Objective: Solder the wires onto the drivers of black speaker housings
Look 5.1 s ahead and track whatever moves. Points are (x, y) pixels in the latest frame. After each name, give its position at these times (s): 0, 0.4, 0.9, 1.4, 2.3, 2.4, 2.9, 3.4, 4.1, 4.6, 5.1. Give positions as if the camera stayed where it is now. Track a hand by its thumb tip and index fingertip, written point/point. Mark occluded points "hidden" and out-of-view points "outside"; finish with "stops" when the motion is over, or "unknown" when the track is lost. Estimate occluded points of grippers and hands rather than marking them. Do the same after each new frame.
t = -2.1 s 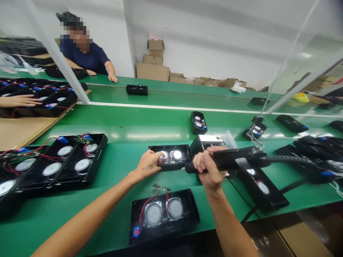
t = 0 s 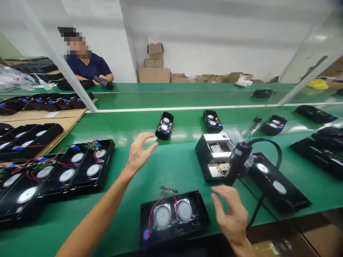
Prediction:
black corded electric screwdriver: (237, 163) (237, 163) (237, 163) (237, 163) (237, 163) (237, 163) (237, 163) (237, 163) (237, 163) (239, 162) (297, 172)
black two-driver speaker housing: (174, 216) (175, 216) (171, 175) (175, 175) (169, 168) (168, 167) (171, 167) (171, 165) (175, 167) (174, 175) (176, 175)
left hand: (156, 143)/(155, 136) (156, 246)/(154, 220) (161, 188)/(162, 174) (163, 189)/(165, 179) (165, 174)/(158, 169) (164, 172)/(157, 168) (164, 174)/(159, 168) (165, 173)/(158, 169) (165, 179)/(159, 174) (163, 184)/(163, 185) (165, 183)/(165, 185)
right hand: (212, 194)/(212, 188) (165, 189)/(166, 192) (177, 181)/(170, 179) (179, 181)/(170, 184) (169, 173)/(163, 167) (168, 171)/(163, 164) (166, 174)/(164, 167) (166, 173)/(164, 169) (171, 176)/(166, 172) (228, 164)/(237, 163) (256, 158)/(271, 159)

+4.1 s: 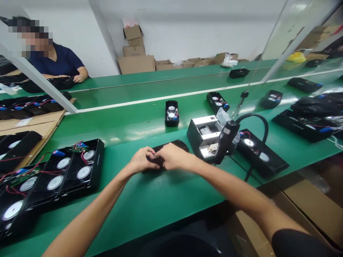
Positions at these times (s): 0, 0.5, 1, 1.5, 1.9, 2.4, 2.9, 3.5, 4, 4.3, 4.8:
black corded electric screwdriver: (226, 141) (227, 140) (276, 139) (233, 148) (212, 147) (205, 154) (269, 135) (197, 152) (181, 157) (178, 162) (168, 157)
black two-driver speaker housing: (167, 155) (167, 164) (170, 163) (171, 163) (170, 163) (170, 162) (170, 161) (168, 165) (167, 165) (167, 164) (164, 164)
left hand: (160, 169)/(152, 165) (158, 173)/(159, 174) (161, 172)/(161, 173) (162, 173)/(162, 174) (161, 173)/(162, 173) (162, 173)/(162, 174) (163, 172)/(162, 173) (165, 174)/(165, 175) (166, 174)/(168, 171) (164, 173)/(167, 173) (164, 172)/(167, 169)
right hand: (164, 164)/(159, 161) (217, 143)/(225, 142) (240, 133)/(253, 132) (205, 149)/(212, 142) (188, 150)/(194, 142) (178, 156)/(186, 153) (235, 131)/(247, 129) (171, 158)/(177, 148) (157, 164)/(164, 157) (156, 167)/(161, 159) (149, 167)/(153, 158)

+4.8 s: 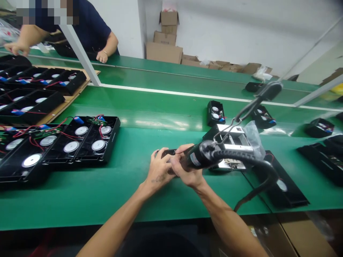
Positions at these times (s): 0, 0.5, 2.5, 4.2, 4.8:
black corded electric screwdriver: (196, 157) (198, 158) (215, 149) (253, 161) (253, 161)
black two-driver speaker housing: (176, 161) (178, 160) (185, 159) (180, 105) (180, 105)
black two-driver speaker housing: (102, 139) (102, 139) (102, 139) (139, 150) (177, 166)
left hand: (174, 168)/(177, 166) (176, 171)/(177, 168) (175, 169)/(171, 164) (165, 165)/(168, 151) (132, 161)/(132, 155)
right hand: (171, 161)/(177, 153) (188, 176)/(180, 145) (256, 157)/(197, 148) (180, 186)/(178, 179) (187, 175)/(185, 172)

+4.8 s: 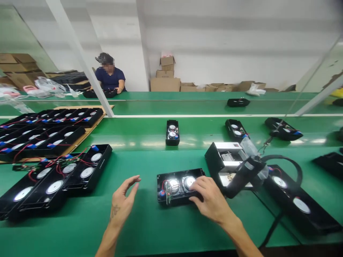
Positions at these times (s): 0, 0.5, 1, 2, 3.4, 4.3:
black corded electric screwdriver: (244, 176) (244, 176) (244, 176) (244, 176) (246, 173) (284, 177)
black two-driver speaker housing: (181, 186) (180, 186) (184, 186) (183, 183) (190, 185) (194, 191)
left hand: (139, 183)/(138, 177) (163, 192)/(161, 179) (171, 200)/(173, 194) (174, 188)/(173, 172) (171, 197)/(173, 198) (173, 203)/(174, 204)
right hand: (192, 196)/(188, 192) (183, 185)/(175, 188) (184, 195)/(177, 198) (178, 186)/(173, 178) (235, 179)/(243, 178) (242, 176)/(254, 161)

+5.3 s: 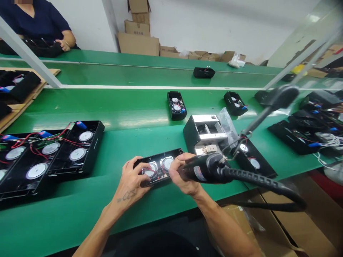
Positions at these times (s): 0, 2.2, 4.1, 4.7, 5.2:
black corded electric screwdriver: (202, 169) (219, 171) (203, 143) stops
black two-driver speaker housing: (159, 168) (160, 162) (148, 111) stops
black two-driver speaker housing: (81, 147) (81, 147) (81, 147) (113, 143) (139, 178)
left hand: (149, 182)/(149, 184) (151, 177)/(150, 176) (141, 173)/(145, 157) (95, 175)/(110, 168) unknown
right hand: (167, 171)/(174, 170) (186, 166)/(196, 149) unknown

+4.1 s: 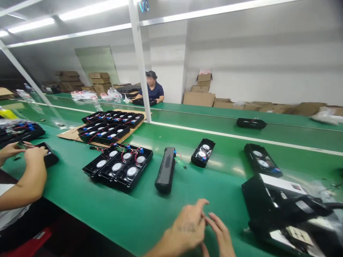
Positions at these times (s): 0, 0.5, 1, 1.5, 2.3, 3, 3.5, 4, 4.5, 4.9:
black corded electric screwdriver: (287, 216) (287, 216) (287, 216) (287, 216) (287, 216) (287, 216) (287, 216) (287, 216) (287, 216) (280, 208)
black two-driver speaker housing: (166, 170) (187, 172) (204, 217) (210, 217) (205, 218) (202, 206) (203, 206) (202, 204) (208, 211) (209, 221)
left hand: (198, 211)/(203, 196) (173, 192)/(182, 192) unknown

